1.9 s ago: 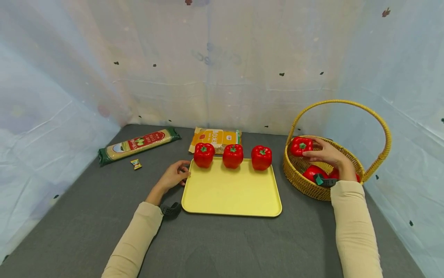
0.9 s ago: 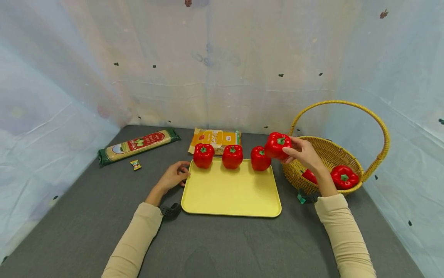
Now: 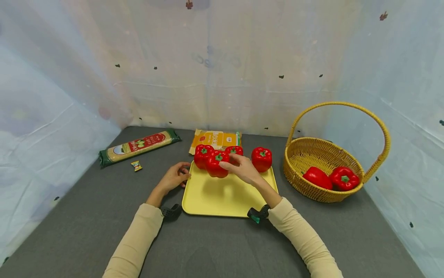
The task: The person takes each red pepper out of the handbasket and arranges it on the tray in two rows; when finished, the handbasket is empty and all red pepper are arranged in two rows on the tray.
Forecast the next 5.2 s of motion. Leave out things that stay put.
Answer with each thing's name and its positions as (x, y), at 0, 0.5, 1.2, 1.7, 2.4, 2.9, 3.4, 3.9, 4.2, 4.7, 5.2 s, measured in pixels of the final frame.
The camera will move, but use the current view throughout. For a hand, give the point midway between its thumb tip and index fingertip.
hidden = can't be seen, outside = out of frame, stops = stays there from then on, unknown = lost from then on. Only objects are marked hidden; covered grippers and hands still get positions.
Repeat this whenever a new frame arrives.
red bell pepper: (218, 164) (209, 172) (208, 176) (206, 176) (200, 175) stops
right hand: (222, 159) (210, 168) (208, 172) (208, 177) (201, 177) (207, 176) (229, 171) (267, 156) (288, 151) (303, 156) (304, 162)

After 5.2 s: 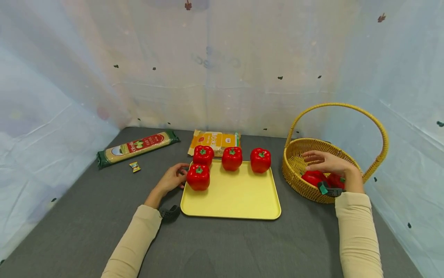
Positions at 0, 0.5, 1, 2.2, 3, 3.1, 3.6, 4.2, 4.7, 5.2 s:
red bell pepper: (315, 179) (315, 177) (315, 177) (290, 153) (246, 167) (243, 169) (236, 178) (232, 179) stops
right hand: (303, 162) (302, 170) (304, 174) (287, 148) (238, 165) (235, 167) (229, 178) stops

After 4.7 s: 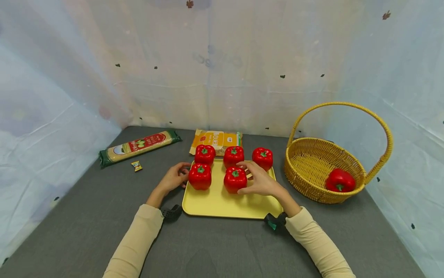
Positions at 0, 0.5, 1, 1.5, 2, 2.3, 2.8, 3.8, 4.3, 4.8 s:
right hand: (234, 179) (233, 179) (234, 178) (237, 176) (233, 176) (234, 176) (234, 176) (240, 172) (272, 159) (301, 159)

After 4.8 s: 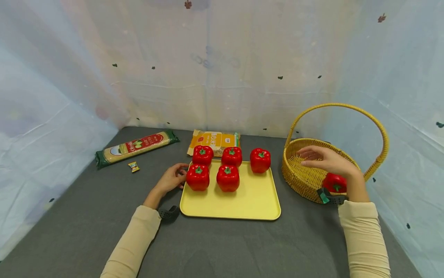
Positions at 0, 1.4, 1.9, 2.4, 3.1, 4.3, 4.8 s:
red bell pepper: (336, 183) (336, 177) (334, 176) (326, 169) (325, 167) (297, 150) (278, 163)
right hand: (299, 159) (321, 173) (322, 171) (316, 164) (321, 166) (297, 150) (279, 163)

